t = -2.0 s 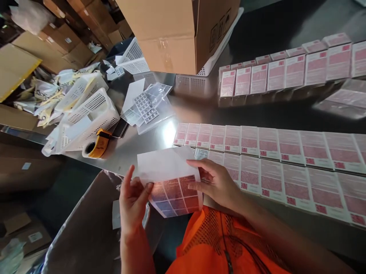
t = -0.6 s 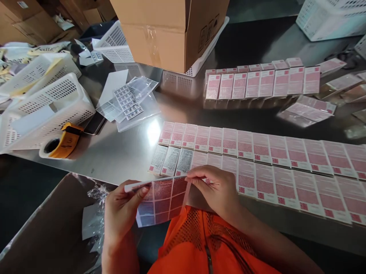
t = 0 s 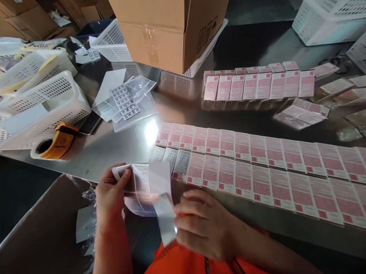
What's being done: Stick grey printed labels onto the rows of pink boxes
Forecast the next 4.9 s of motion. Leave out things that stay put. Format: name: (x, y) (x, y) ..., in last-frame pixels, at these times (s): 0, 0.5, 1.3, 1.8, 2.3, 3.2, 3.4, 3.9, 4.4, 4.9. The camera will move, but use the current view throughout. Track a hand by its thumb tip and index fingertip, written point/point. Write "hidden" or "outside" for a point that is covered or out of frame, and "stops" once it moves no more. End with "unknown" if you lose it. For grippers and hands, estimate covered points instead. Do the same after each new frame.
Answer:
sheet of grey labels: (146, 187) (160, 222) (170, 211) (171, 206) (171, 205) (170, 211) (170, 214) (171, 217) (171, 209) (176, 204)
grey printed label: (166, 218) (208, 161) (198, 165) (197, 166) (197, 166) (197, 166) (196, 166) (197, 163) stops
left hand: (130, 169)/(126, 166) (174, 166)/(172, 185) (193, 169)/(189, 182) (191, 169)/(188, 183) (191, 168)/(187, 182) (192, 169)/(188, 182) (193, 170)/(185, 183) (159, 161)/(158, 180) (159, 189)/(154, 184) (157, 191)/(151, 186)
right hand: (183, 231)/(180, 244) (207, 162)/(216, 156) (203, 153)/(205, 154) (201, 153)/(203, 156) (201, 153)/(203, 156) (203, 155)/(206, 148) (203, 155)/(206, 148) (190, 185)/(192, 165) (186, 195)/(186, 188) (194, 189)/(196, 188)

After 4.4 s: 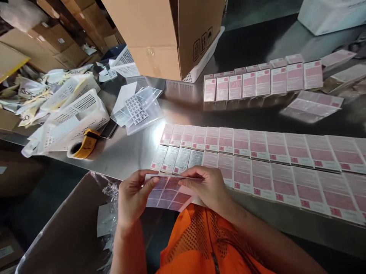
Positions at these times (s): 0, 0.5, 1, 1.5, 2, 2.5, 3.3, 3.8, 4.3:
sheet of grey labels: (167, 193) (170, 188) (169, 189) (161, 178) (180, 214) (185, 212) (186, 206) stops
grey printed label: hidden hidden hidden (211, 191) (215, 161) (210, 164) stops
left hand: (158, 177)/(154, 173) (157, 179)/(151, 175) (156, 172)/(151, 170) (149, 155)/(147, 160) (207, 169)/(203, 174) (205, 169)/(203, 183) stops
right hand: (180, 181)/(180, 176) (185, 176)/(185, 172) (185, 174)/(183, 177) (216, 191)/(219, 190) (216, 161)/(226, 154) (216, 152)/(219, 155) (215, 152)/(217, 156) (215, 153)/(217, 156) (217, 153)/(221, 148)

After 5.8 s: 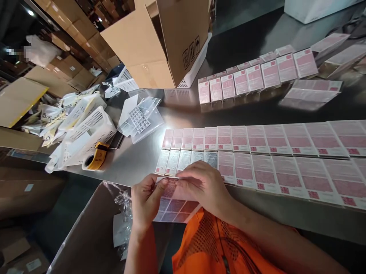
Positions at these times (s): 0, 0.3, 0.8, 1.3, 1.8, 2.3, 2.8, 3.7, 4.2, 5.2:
sheet of grey labels: (174, 202) (177, 199) (175, 196) (198, 216) (202, 212) (205, 211) (205, 209) (203, 214) (183, 176) (181, 186)
grey printed label: hidden hidden (182, 242) (235, 156) (230, 160) (226, 161) (226, 161) (227, 159) stops
left hand: (166, 179)/(165, 186) (166, 176)/(168, 181) (159, 162)/(158, 165) (219, 165)/(218, 169) (223, 169)/(220, 182) (220, 169)/(220, 184) (219, 170)/(221, 183) (215, 168)/(209, 182) (162, 158)/(161, 159) (161, 196)/(157, 183)
right hand: (178, 180)/(176, 177) (182, 173)/(177, 177) (188, 247)/(190, 250) (239, 163)/(246, 154) (235, 154)/(239, 154) (230, 152)/(234, 156) (230, 152)/(234, 156) (231, 172)/(229, 152) (199, 177)/(199, 163) (208, 185)/(200, 173)

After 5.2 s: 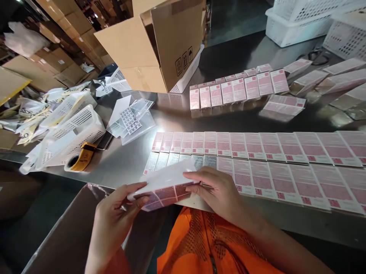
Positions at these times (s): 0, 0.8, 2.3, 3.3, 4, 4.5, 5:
sheet of grey labels: (165, 187) (183, 193) (189, 187) (196, 189) (194, 204) (193, 219) (200, 217)
grey printed label: hidden hidden (209, 169) (220, 170) (229, 215) (239, 169) (234, 165)
left hand: (145, 197)/(142, 184) (171, 183)/(167, 181) (175, 181)/(167, 179) (180, 182)/(170, 181) unknown
right hand: (189, 186)/(182, 175) (195, 182)/(196, 183) (216, 172)/(211, 170) (221, 173)/(217, 165) (232, 229)/(232, 231) (237, 175)/(244, 164) (233, 160)/(237, 162)

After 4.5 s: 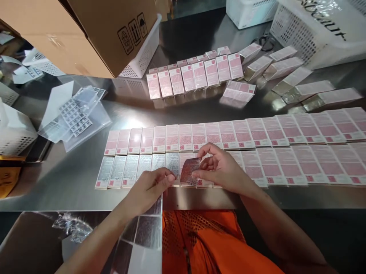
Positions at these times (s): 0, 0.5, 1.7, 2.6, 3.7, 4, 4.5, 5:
sheet of grey labels: (142, 240) (154, 231) (158, 230) (146, 214) (145, 207) (143, 202) (121, 225) (179, 237)
grey printed label: (190, 171) (189, 166) (186, 166) (188, 160) stops
grey printed label: hidden hidden hidden hidden (149, 199) (142, 208) (215, 170) (209, 168)
left hand: (174, 176)/(173, 188) (185, 174)/(180, 189) (182, 170)/(181, 184) (129, 158)/(131, 170) (133, 190)/(123, 186) (127, 180)/(120, 172) (157, 162)/(153, 178) (202, 175)/(196, 190)
right hand: (193, 173)/(200, 160) (192, 154)/(196, 156) (187, 151)/(193, 155) (179, 207)/(177, 171) (169, 183)/(157, 187) (156, 214)/(153, 220) (214, 174)/(229, 158) (212, 160)/(216, 155)

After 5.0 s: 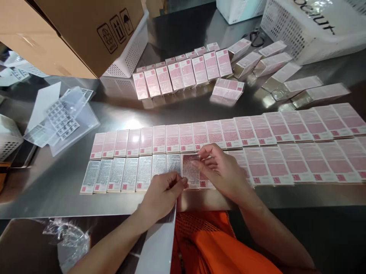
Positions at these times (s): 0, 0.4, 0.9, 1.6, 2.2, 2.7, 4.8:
sheet of grey labels: (157, 244) (162, 235) (162, 233) (162, 237) (147, 194) (142, 205) (144, 229)
grey printed label: (191, 170) (189, 168) (188, 167) (188, 166) (188, 162) stops
left hand: (186, 177)/(180, 192) (183, 174)/(181, 191) (183, 173)/(184, 188) (184, 176)/(177, 193) (133, 164)/(134, 162) (139, 183)/(137, 181) (138, 159)/(130, 173)
right hand: (195, 162)/(200, 156) (192, 153)/(194, 156) (192, 152)/(194, 156) (193, 163)/(194, 151) (161, 183)/(156, 175) (154, 182)/(144, 184) (228, 213)/(242, 200)

